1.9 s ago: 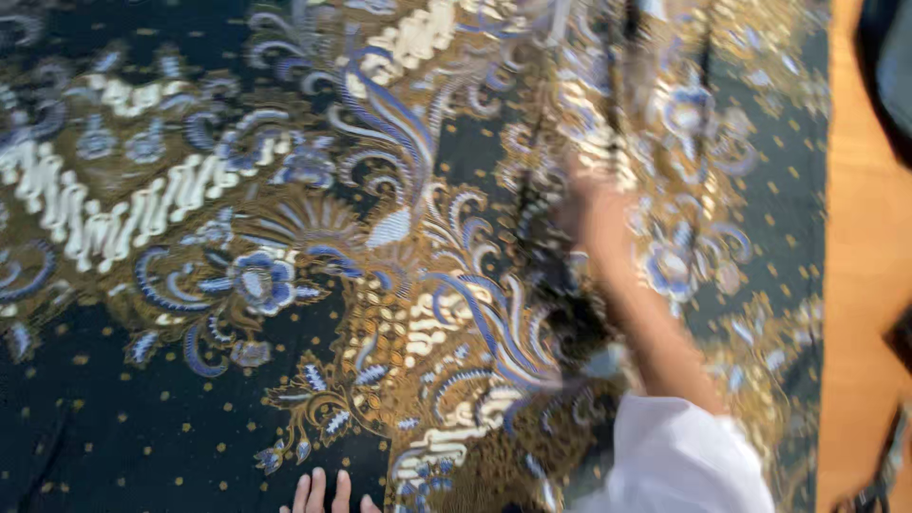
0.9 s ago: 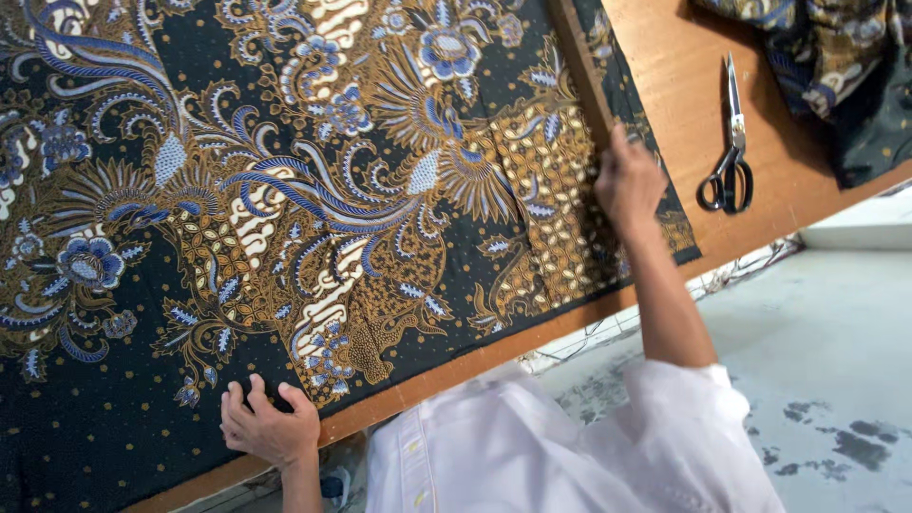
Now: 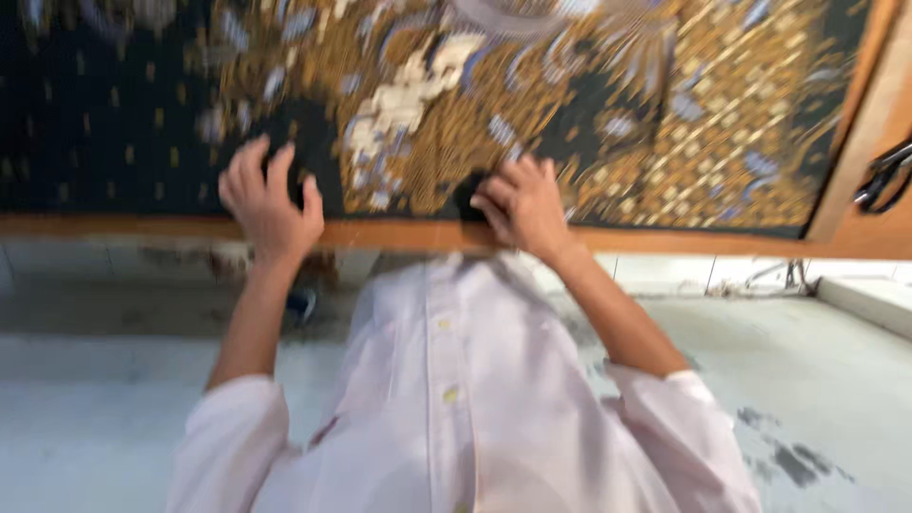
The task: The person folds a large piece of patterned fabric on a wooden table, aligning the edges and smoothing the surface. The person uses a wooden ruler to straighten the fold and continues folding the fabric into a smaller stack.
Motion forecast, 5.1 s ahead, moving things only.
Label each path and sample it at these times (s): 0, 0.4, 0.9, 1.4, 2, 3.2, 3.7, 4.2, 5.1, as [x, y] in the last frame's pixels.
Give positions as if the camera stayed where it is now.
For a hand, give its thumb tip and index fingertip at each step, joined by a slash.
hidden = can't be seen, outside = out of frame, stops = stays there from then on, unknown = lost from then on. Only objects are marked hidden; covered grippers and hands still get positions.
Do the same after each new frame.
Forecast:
dark patterned batik fabric sheet: [428, 114] [368, 179] [355, 196] [364, 187] [456, 104] outside [539, 13] [576, 56] [568, 128]
left hand: [309, 185]/[289, 158] [287, 216]/[282, 205] [281, 203]/[277, 204] [267, 216]/[275, 214] [381, 220]/[390, 210] [391, 222]/[393, 212] [389, 223]/[393, 212] [410, 220]/[418, 207] [559, 228]/[563, 218]
right hand: [479, 203]/[487, 194] [458, 215]/[469, 210] [468, 187]/[480, 189] [521, 207]/[509, 202] [779, 125]/[778, 122] outside outside [883, 60]/[894, 67] [767, 165]/[783, 152]

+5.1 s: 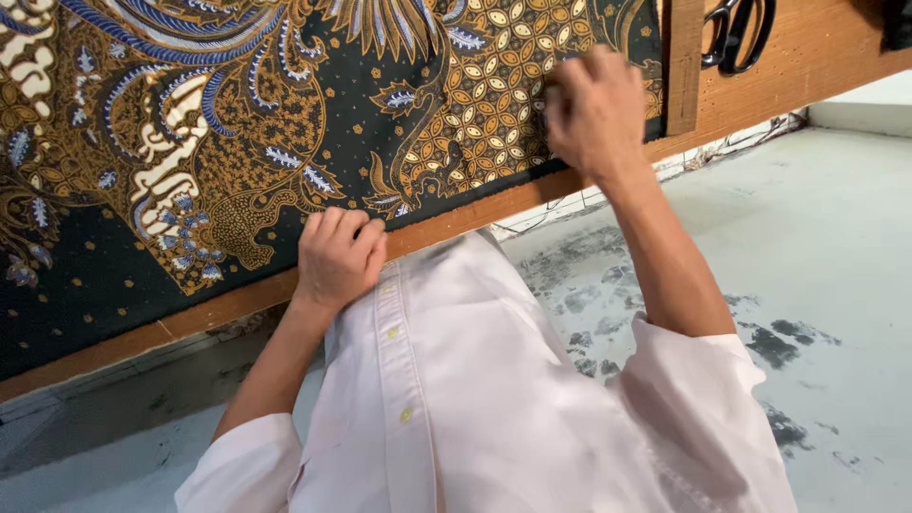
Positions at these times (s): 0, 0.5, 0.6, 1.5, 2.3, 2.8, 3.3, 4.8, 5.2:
dark patterned batik fabric sheet: [314, 143] [294, 145] [284, 142] [171, 132] outside outside outside [169, 15] outside
long wooden ruler: [684, 64] outside [607, 20] [192, 86] outside outside outside outside outside
left hand: [382, 234]/[379, 224] [406, 160]/[409, 138] [346, 155]/[339, 123] [254, 191]/[177, 160] [220, 198]/[148, 163] [235, 194]/[174, 160] [241, 196]/[181, 162] [220, 221]/[182, 190] [446, 36]/outside
right hand: [573, 77]/[580, 59] [695, 13]/outside [609, 90]/[621, 56] [459, 184]/[425, 153] outside outside outside outside outside

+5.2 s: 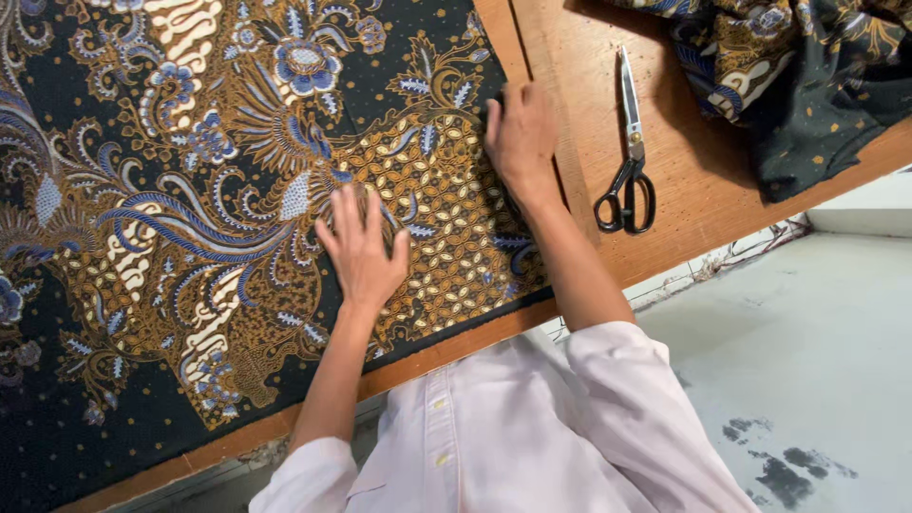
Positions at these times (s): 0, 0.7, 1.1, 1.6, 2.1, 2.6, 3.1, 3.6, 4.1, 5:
dark patterned batik fabric sheet: [264, 214] [303, 171] [310, 159] [311, 146] [315, 149] [314, 145] [305, 175] [299, 231] [207, 250] [23, 408]
left hand: [400, 230]/[370, 193] [450, 179]/[420, 137] [450, 179]/[420, 137] [450, 181]/[421, 138] [451, 180]/[420, 137] [451, 179]/[421, 138] [435, 189]/[414, 156] [418, 353]/[404, 332] [261, 456]/[247, 447] outside
right hand: [493, 101]/[507, 90] [484, 63]/[491, 59] [484, 53]/[496, 44] [471, 48]/[484, 28] [479, 44]/[487, 29] [475, 35]/[478, 23] [482, 38]/[488, 14] [436, 92]/[449, 37] [279, 274]/[267, 262] outside

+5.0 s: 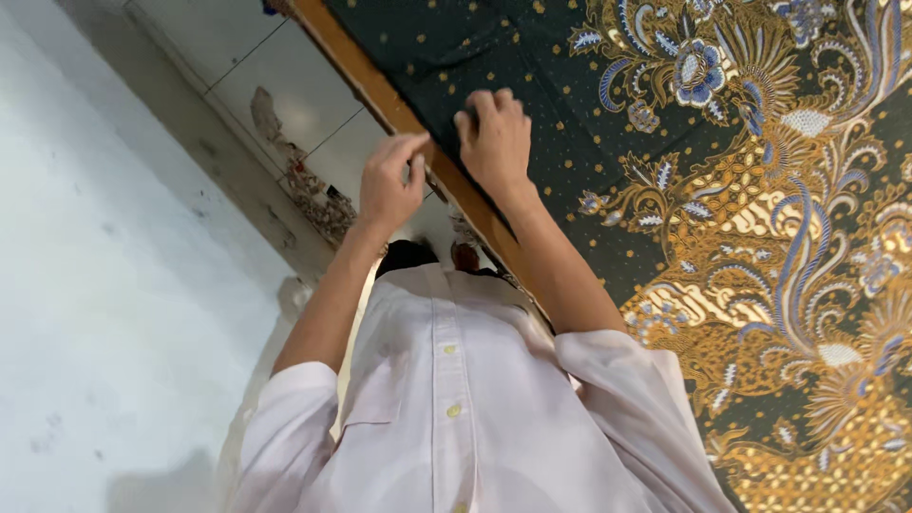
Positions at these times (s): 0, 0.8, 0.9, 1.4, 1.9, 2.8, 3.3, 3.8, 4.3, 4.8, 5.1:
dark patterned batik fabric sheet: [698, 214] [472, 58] [474, 84] [517, 165] [534, 169] outside outside outside outside outside outside
left hand: [418, 156]/[425, 137] [405, 67]/[424, 39] [410, 53]/[421, 50] [382, 30]/[402, 36] [375, 49]/[391, 56] outside outside outside outside outside outside
right hand: [462, 115]/[471, 104] [474, 111]/[479, 114] [466, 113]/[474, 113] [618, 346]/[622, 327] [622, 352]/[626, 353] [416, 102]/[414, 73] [389, 39]/[394, 34] outside outside [341, 19]/outside [413, 93]/[411, 75]

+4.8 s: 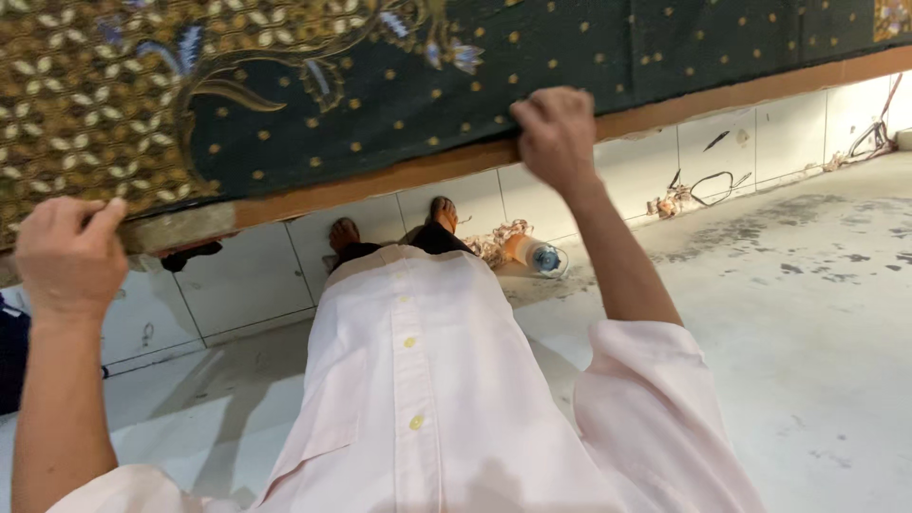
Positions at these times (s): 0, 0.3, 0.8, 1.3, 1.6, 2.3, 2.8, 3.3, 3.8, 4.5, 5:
dark patterned batik fabric sheet: [385, 86] [449, 82] [511, 91] [490, 72] [487, 31] outside outside outside outside outside outside
left hand: [103, 225]/[113, 214] [249, 168]/[237, 148] [439, 130]/[448, 124] [449, 144]/[447, 133] [551, 68]/[564, 52] [809, 49]/[827, 19] [896, 10]/[892, 6] outside outside [725, 55]/[716, 28] [689, 93]/[686, 73]
right hand: [534, 118]/[519, 106] [630, 87]/[622, 78] [628, 88]/[616, 82] [538, 115]/[526, 79] [642, 43]/[663, 1] [847, 52]/[833, 45] outside outside outside outside outside

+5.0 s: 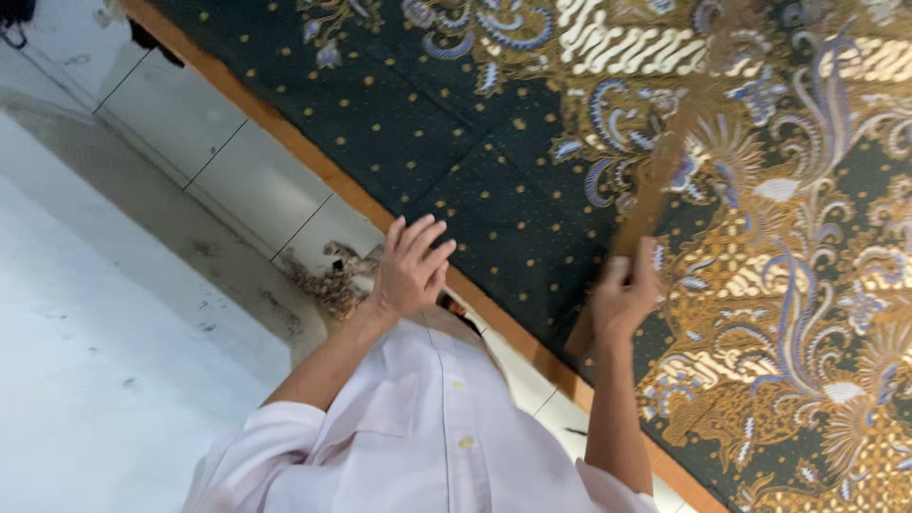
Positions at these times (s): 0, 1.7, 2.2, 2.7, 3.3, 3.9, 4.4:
dark patterned batik fabric sheet: [641, 185] hidden outside outside outside [481, 37] [481, 37]
long wooden ruler: [667, 157] outside outside outside outside outside outside
right hand: [622, 255]/[645, 233] outside outside outside outside/[370, 15] outside outside

